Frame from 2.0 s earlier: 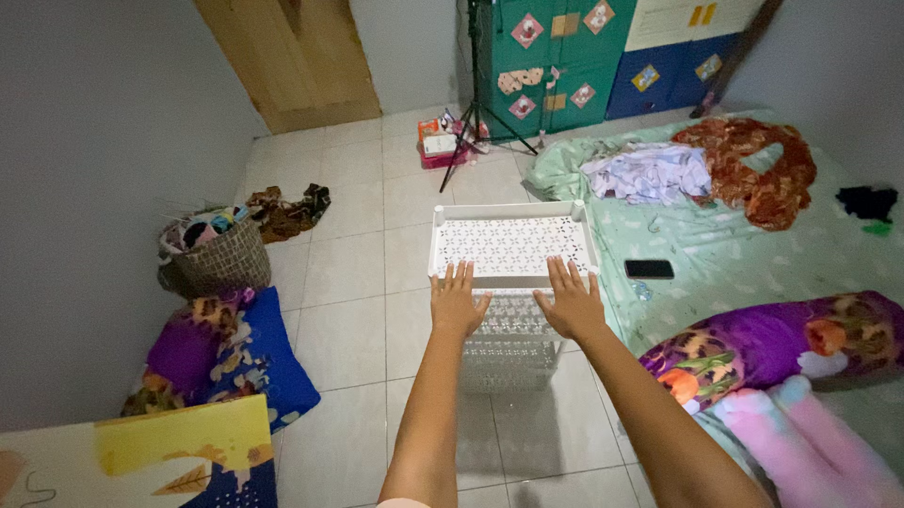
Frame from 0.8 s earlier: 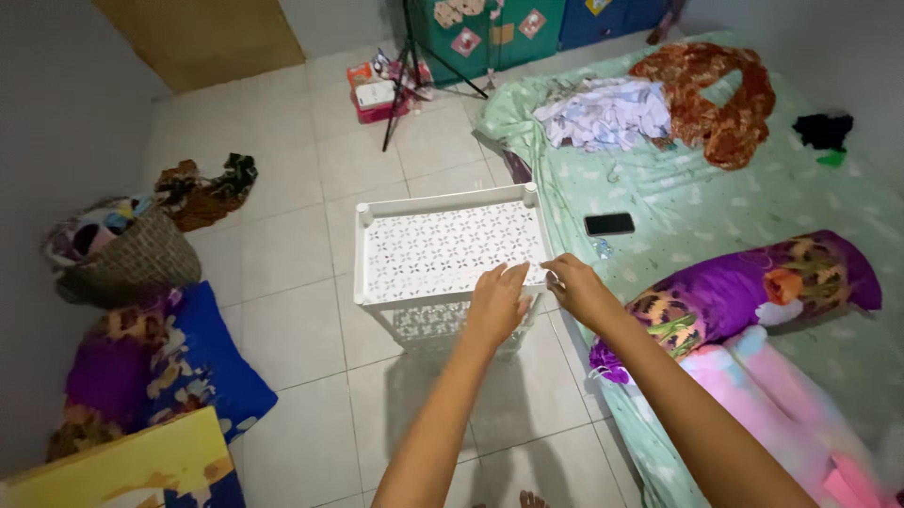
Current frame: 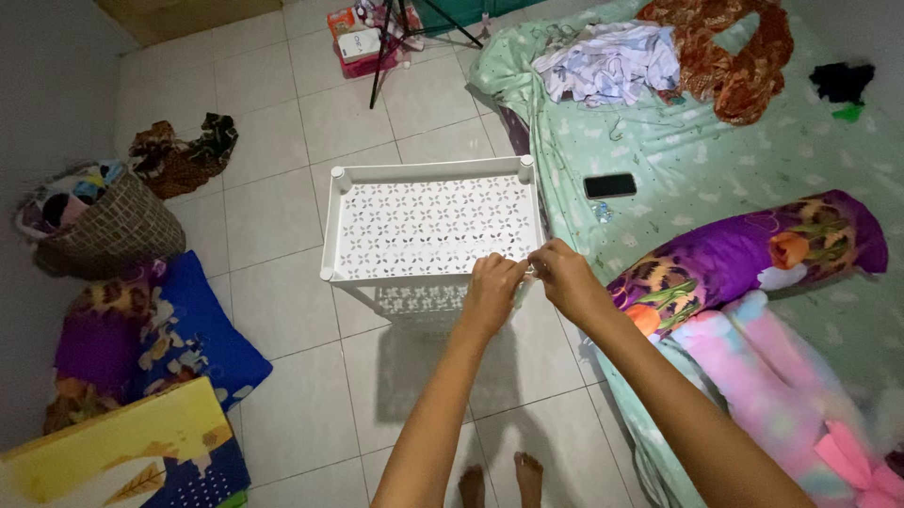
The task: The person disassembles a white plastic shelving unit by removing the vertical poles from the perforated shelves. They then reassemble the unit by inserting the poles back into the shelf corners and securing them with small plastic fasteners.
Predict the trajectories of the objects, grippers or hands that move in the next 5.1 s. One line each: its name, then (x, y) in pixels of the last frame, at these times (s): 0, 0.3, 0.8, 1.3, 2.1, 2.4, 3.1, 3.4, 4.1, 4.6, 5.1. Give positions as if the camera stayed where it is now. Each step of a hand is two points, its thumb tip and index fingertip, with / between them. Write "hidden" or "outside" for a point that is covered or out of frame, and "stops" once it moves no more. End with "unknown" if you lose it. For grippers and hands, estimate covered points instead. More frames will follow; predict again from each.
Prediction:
white perforated shelf tray: (434, 223) (425, 226) (411, 228) (403, 234) (396, 235) (394, 235) (380, 243) (393, 241) (403, 233) (408, 231) (408, 242)
white plastic shelving unit: (421, 302) (413, 304) (391, 301) (384, 307) (387, 311) (391, 314) (366, 310) (340, 292) (430, 315) (436, 316) (434, 322)
left hand: (520, 278)/(527, 263) (503, 287)/(516, 270) (496, 323)/(484, 302) (496, 321)/(482, 311) (479, 335)/(425, 323) (462, 333)/(473, 338) (391, 344)/(386, 332) (323, 281)/(297, 261) (328, 266)/(326, 259) (314, 245)/(336, 245) (330, 277)/(334, 263)
right hand: (542, 271)/(533, 262) (526, 277)/(520, 273) (505, 312)/(493, 299) (498, 313)/(488, 305) (477, 335)/(473, 317) (457, 339)/(464, 328) (421, 341)/(429, 325) (350, 294)/(347, 270) (310, 260)/(298, 229) (315, 256)/(313, 236) (313, 269)/(311, 245)

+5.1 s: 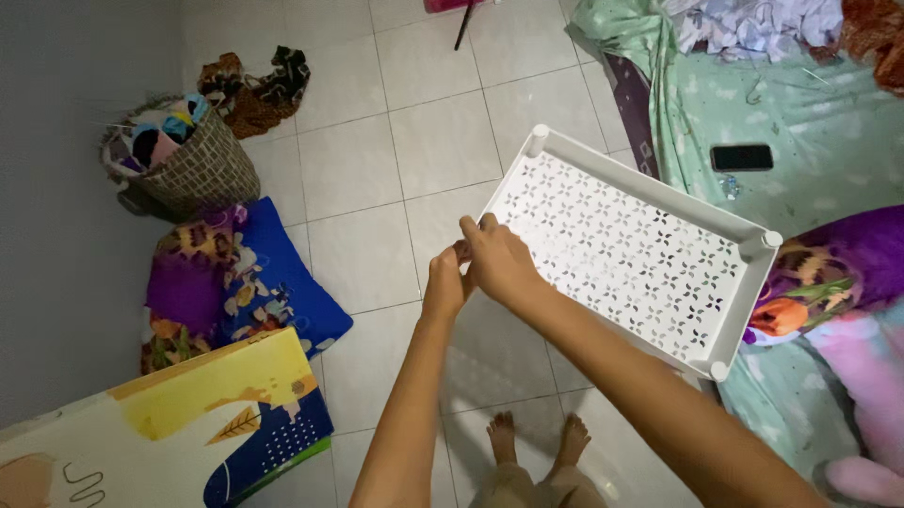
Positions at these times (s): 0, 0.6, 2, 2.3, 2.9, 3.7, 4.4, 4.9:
white perforated shelf tray: (624, 254) (642, 264) (689, 249) (698, 257) (654, 297) (628, 322) (671, 277) (714, 261)
white plastic shelving unit: (610, 332) (613, 343) (544, 328) (549, 332) hidden hidden hidden (699, 281)
left hand: (473, 264)/(477, 249) (494, 313)/(507, 311) (527, 242)/(531, 255) (521, 256)/(528, 248) (688, 201)/(687, 165) (752, 217)/(755, 208) (793, 162)/(809, 152) (614, 154)/(601, 143)
right hand: (472, 262)/(470, 235) (497, 328)/(501, 305) (528, 238)/(535, 232) (527, 238)/(541, 232) (730, 213)/(754, 176) (708, 233)/(702, 225) (738, 216)/(725, 204) (824, 198)/(771, 185)

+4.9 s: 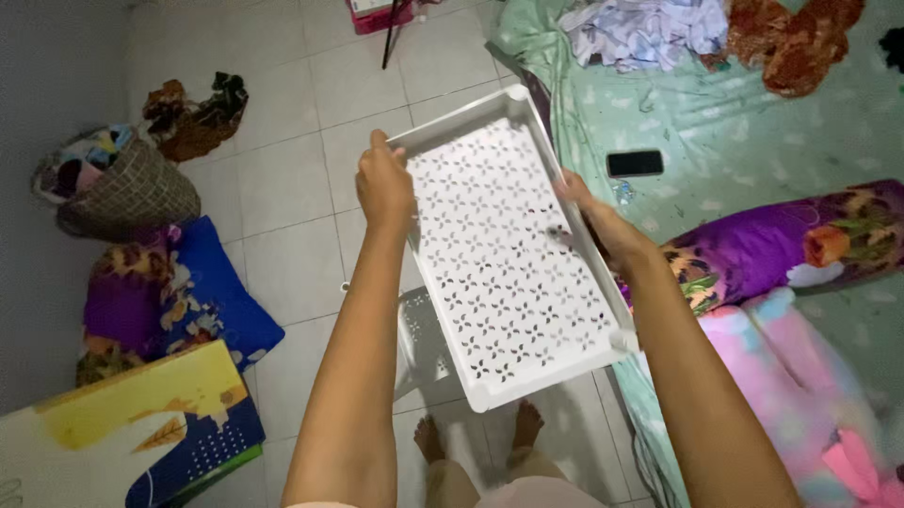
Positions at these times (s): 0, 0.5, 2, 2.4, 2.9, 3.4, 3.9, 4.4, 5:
white perforated shelf tray: (506, 247) (417, 215) (235, 292) (294, 294) (349, 313) (365, 311) (344, 315) stops
left hand: (399, 153)/(389, 143) (362, 243)/(337, 204) (206, 334)/(183, 308) (270, 329)/(258, 313) (334, 339)/(324, 328) (355, 337)/(343, 328) (347, 332)/(326, 325) (275, 299)/(246, 284) (328, 299)/(312, 264)
right hand: (558, 185)/(547, 177) (478, 225)/(483, 188) (290, 302)/(287, 273) (338, 303)/(337, 284) (384, 315)/(382, 301) (398, 316)/(394, 300) (369, 323)/(369, 297) (312, 297)/(324, 260) (343, 279)/(359, 246)

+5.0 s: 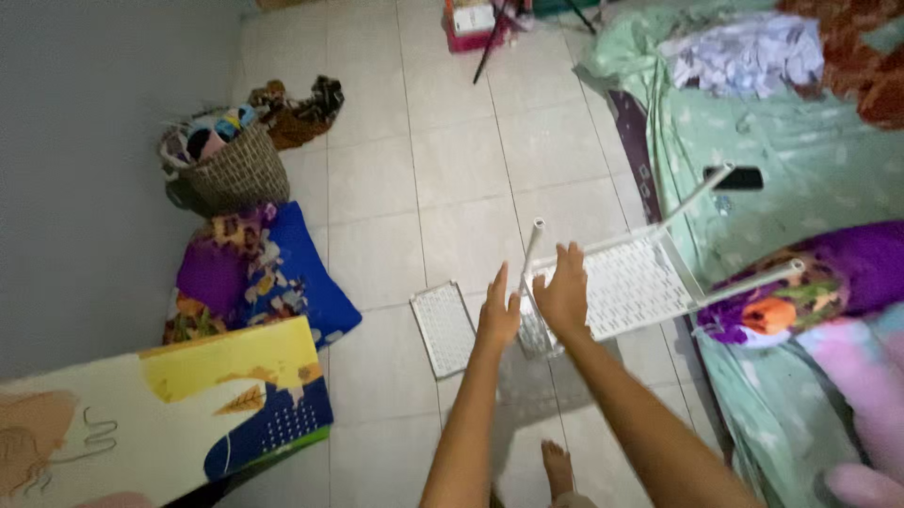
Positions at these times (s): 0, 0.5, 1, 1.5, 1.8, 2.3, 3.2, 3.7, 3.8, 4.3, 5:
white plastic shelving unit: (619, 288) (619, 288) (590, 276) (600, 273) (602, 278) (602, 285) (597, 271) (597, 271) (598, 272) (592, 269) (589, 267)
white plastic pole: (537, 343) (537, 343) (552, 328) (563, 322) (565, 322) (563, 329) (561, 308) (565, 306) (565, 306) (567, 311) (571, 314)
left hand: (517, 294)/(503, 261) (527, 344)/(532, 298) (541, 350)/(544, 332) (541, 351)/(547, 335) (540, 351)/(549, 342) (541, 348)/(535, 331) (538, 330)/(546, 321) (546, 336)/(548, 324) (546, 335)/(544, 322) (551, 348)/(552, 342) (551, 344)/(552, 325)
right hand: (542, 274)/(560, 245) (572, 346)/(548, 327) (548, 350)/(544, 340) (555, 347)/(549, 340) (555, 347)/(549, 338) (550, 348)/(547, 338) (549, 337)/(550, 326) (552, 332)/(550, 327) (554, 334)/(551, 328) (556, 339)/(554, 333) (555, 322)/(559, 347)

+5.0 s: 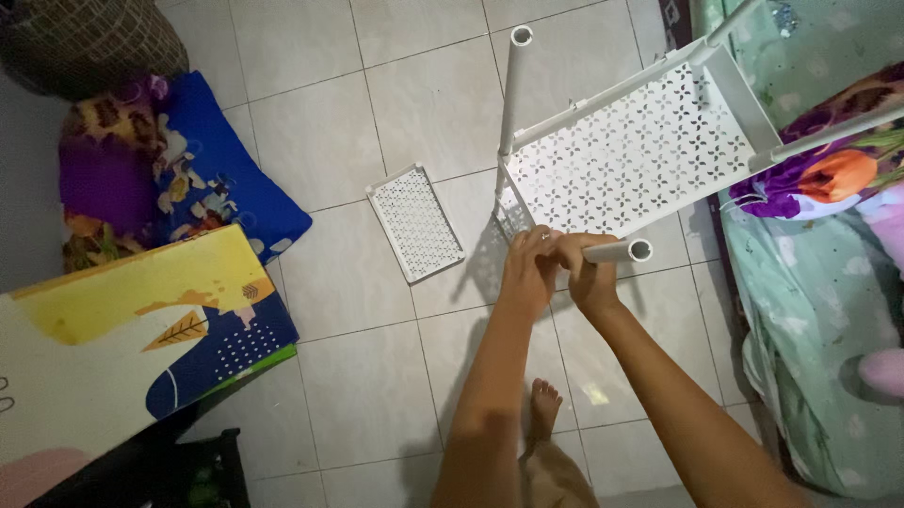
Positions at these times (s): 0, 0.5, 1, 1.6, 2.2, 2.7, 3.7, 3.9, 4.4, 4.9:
white plastic shelving unit: (636, 152) (630, 150) (631, 134) (615, 144) (599, 173) (614, 166) (642, 176) (646, 172) stops
white plastic pole: (605, 253) (612, 257) (622, 250) (610, 256) (615, 192) (530, 205) (510, 143) (511, 145) (513, 138) (522, 140)
white plastic pole: (514, 92) (514, 92) (514, 92) (514, 92) (514, 92) (514, 92) (456, 171) (466, 157) (473, 143) (469, 131)
left hand: (556, 260)/(558, 234) (563, 258)/(561, 254) (566, 253)/(571, 257) (558, 265)/(563, 263) (560, 278)/(548, 241) (545, 209)/(531, 194) (482, 196)/(492, 177) (513, 191)/(506, 182) (507, 174)/(502, 183) (522, 178)/(511, 183)
right hand: (563, 234)/(569, 267) (570, 230)/(580, 265) (593, 208)/(589, 256) (597, 210)/(587, 263) (598, 136)/(578, 207) (498, 178)/(515, 227) (467, 152)/(484, 160) (474, 121)/(494, 168) (487, 112)/(497, 163) (476, 137)/(497, 172)

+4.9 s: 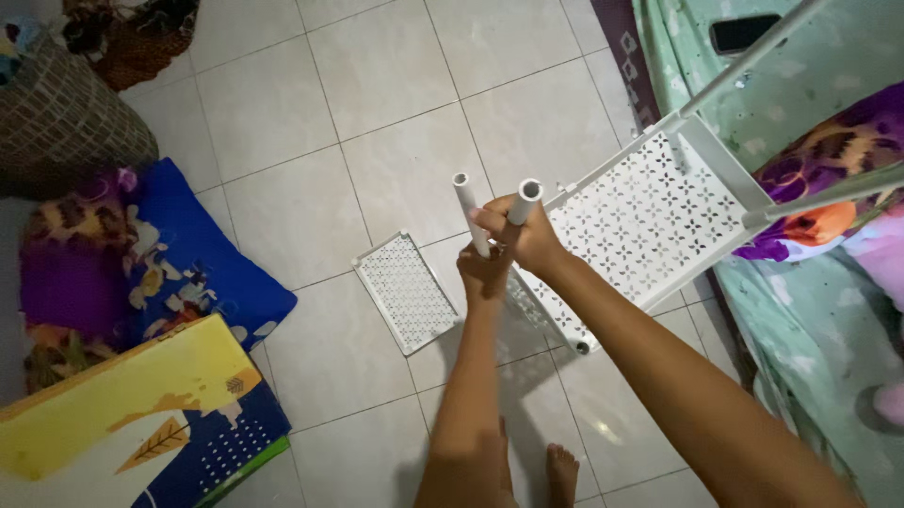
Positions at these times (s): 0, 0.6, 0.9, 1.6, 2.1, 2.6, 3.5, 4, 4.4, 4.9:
white plastic pole: (518, 213) (546, 145) (585, 154) (697, 180) (731, 184) (732, 187) (730, 189) (728, 183) (735, 183) (724, 189)
white plastic pole: (472, 216) (462, 194) (570, 130) (801, 114) (855, 135) (846, 135) (814, 135) (813, 129) (825, 133) (799, 144)
white plastic pole: (836, 193) (836, 193) (836, 193) (836, 193) outside outside outside outside outside outside
left hand: (515, 238)/(502, 242) (493, 231)/(482, 222) (585, 205)/(560, 194) (715, 198)/(699, 191) (746, 203)/(735, 200) (745, 213)/(725, 207) (723, 217)/(715, 215) (739, 207)/(720, 210) (743, 213)/(722, 211) (716, 222)/(709, 220)
right hand: (474, 213)/(496, 244) (512, 153)/(532, 166) (578, 143)/(567, 154) (730, 160)/(710, 149) (787, 206)/(781, 197) (773, 157)/(781, 197) (807, 132)/(803, 174) (809, 142)/(810, 171) (788, 155)/(793, 189) (797, 148)/(793, 192)

